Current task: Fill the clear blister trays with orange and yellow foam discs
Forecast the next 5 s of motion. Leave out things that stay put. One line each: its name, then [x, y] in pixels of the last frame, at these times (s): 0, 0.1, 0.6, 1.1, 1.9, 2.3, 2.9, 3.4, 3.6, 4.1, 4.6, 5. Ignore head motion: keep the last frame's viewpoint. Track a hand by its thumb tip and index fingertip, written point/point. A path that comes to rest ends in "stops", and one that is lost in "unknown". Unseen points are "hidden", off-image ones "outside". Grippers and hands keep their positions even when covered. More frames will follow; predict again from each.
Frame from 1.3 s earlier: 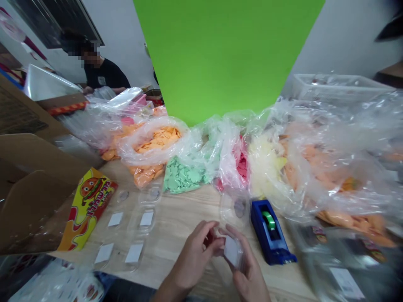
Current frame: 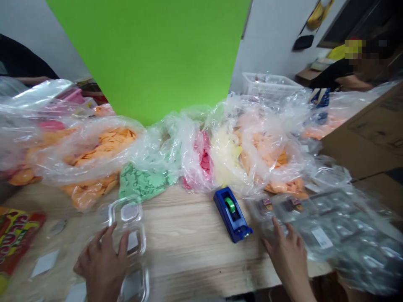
clear plastic clamshell tray: hidden hidden [305, 235] [249, 229] [215, 239] [161, 235] [164, 237] [164, 237] [164, 237] [155, 245] [149, 241] [149, 241]
clear plastic clamshell tray: hidden hidden [278, 236] [278, 236] [278, 236] [263, 236] [224, 245] [193, 236] [213, 234] [193, 237] [188, 240] [176, 235]
left hand: [125, 233]/[114, 225] [126, 229]/[118, 222] [173, 226]/[174, 213] [231, 232]/[229, 215] [202, 214]/[201, 210] [154, 234]/[151, 219] [218, 237]/[219, 240] [189, 226]/[188, 220] [198, 219]/[199, 211] [181, 231]/[177, 214] [149, 255]/[141, 240] [128, 251]/[128, 238]
right hand: [269, 234]/[276, 221] [271, 235]/[279, 222] [298, 238]/[318, 228] [253, 240]/[248, 219] [223, 277]/[221, 242] [243, 242]/[255, 221] [267, 270]/[250, 240] [281, 244]/[292, 229] [268, 257]/[253, 239] [202, 254]/[201, 231] [181, 263]/[175, 246] [191, 246]/[183, 230]

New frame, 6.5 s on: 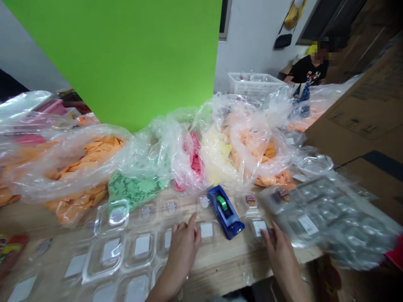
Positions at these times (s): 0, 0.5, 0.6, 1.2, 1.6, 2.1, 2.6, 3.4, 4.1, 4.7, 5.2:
clear plastic clamshell tray: [207, 231] [234, 242] [235, 241] [207, 232] [197, 232] [200, 229] hidden hidden hidden hidden hidden
clear plastic clamshell tray: [257, 221] [270, 223] [275, 225] [260, 222] stops
blue tape dispenser: [225, 212] [233, 212] [234, 210] [228, 206] stops
left hand: [197, 229]/[199, 218] [232, 225]/[232, 230] [233, 224]/[232, 231] [195, 222]/[187, 205] [189, 229]/[192, 210] [200, 213]/[209, 198] [237, 159]/[235, 157] [232, 156]/[230, 152] stops
right hand: [262, 231]/[269, 221] [267, 235]/[283, 226] [271, 236]/[288, 228] [228, 261]/[223, 248] [212, 252]/[208, 231] [274, 158]/[273, 153] [259, 166]/[260, 165] [246, 145]/[246, 141] [249, 138]/[248, 137] [256, 137]/[255, 137] [248, 142]/[248, 141]

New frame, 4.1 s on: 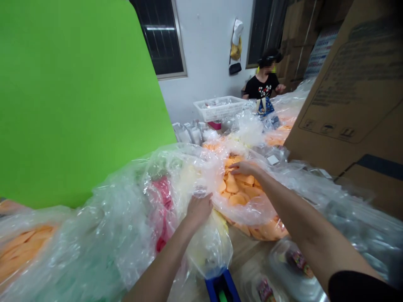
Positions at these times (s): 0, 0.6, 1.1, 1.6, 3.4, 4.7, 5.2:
bunch of orange foam discs: hidden hidden [235, 178] [236, 214] hidden hidden hidden
left hand: [214, 203]/[212, 195] [214, 202]/[212, 194] [215, 202]/[214, 195] [215, 214]/[220, 203] unknown
right hand: [230, 170]/[230, 168] [237, 168]/[236, 167] [230, 176]/[230, 173] [232, 215]/[228, 186] [248, 187]/[249, 184] [237, 166]/[237, 162] [238, 160]/[239, 158]

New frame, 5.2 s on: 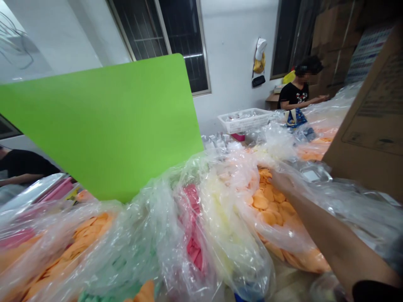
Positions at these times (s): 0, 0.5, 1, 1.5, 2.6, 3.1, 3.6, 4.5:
bunch of orange foam discs: [266, 177] [286, 208] outside hidden hidden hidden hidden hidden
right hand: [267, 173]/[268, 171] [286, 200]/[280, 197] outside outside outside outside outside outside

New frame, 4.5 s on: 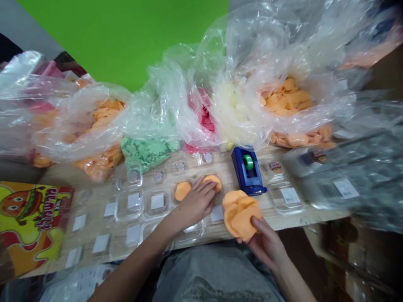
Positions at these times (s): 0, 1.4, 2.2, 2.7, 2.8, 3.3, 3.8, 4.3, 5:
clear plastic clamshell tray: [212, 187] [210, 195] stops
bunch of orange foam discs: [241, 216] [256, 204] [228, 208] [229, 200] [229, 200] [221, 202] [207, 210] [210, 203] [199, 221]
orange foam disc: [212, 184] [209, 192] stops
orange foam disc: hidden hidden hidden [181, 222] [189, 228] [185, 221] [177, 226] stops
orange foam disc: hidden hidden hidden hidden hidden hidden [196, 222] [153, 202] [149, 204]
left hand: [214, 204]/[222, 193] [222, 260]/[230, 239] [223, 212]/[223, 192] [182, 217]/[184, 206] [189, 225]/[191, 216] [188, 238]/[193, 227] [192, 225]/[188, 226] [152, 202]/[160, 194] [159, 210]/[164, 205]
right hand: [251, 218]/[245, 211] [269, 203]/[262, 195] [247, 193]/[228, 190] [238, 193]/[233, 187] [238, 194]/[233, 186] [232, 196]/[226, 190] [208, 204]/[211, 197] [213, 200]/[213, 197] [195, 211]/[193, 206]

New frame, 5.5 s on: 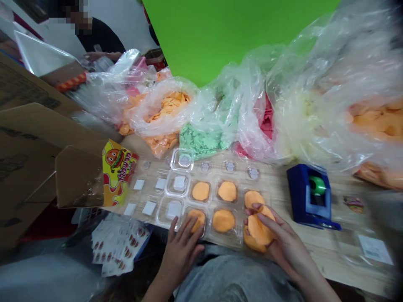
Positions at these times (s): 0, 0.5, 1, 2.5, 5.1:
bunch of orange foam discs: [261, 226] [254, 229] [252, 229] hidden hidden
orange foam disc: hidden hidden [236, 208] [180, 181] [180, 181]
orange foam disc: hidden hidden [244, 208] [184, 203] hidden
left hand: [200, 240]/[206, 226] [248, 236]/[251, 214] [235, 203]/[237, 203] [179, 204]/[179, 195] unknown
right hand: [261, 213]/[257, 207] [268, 204]/[241, 203] [247, 216]/[243, 219] [249, 208]/[245, 195] unknown

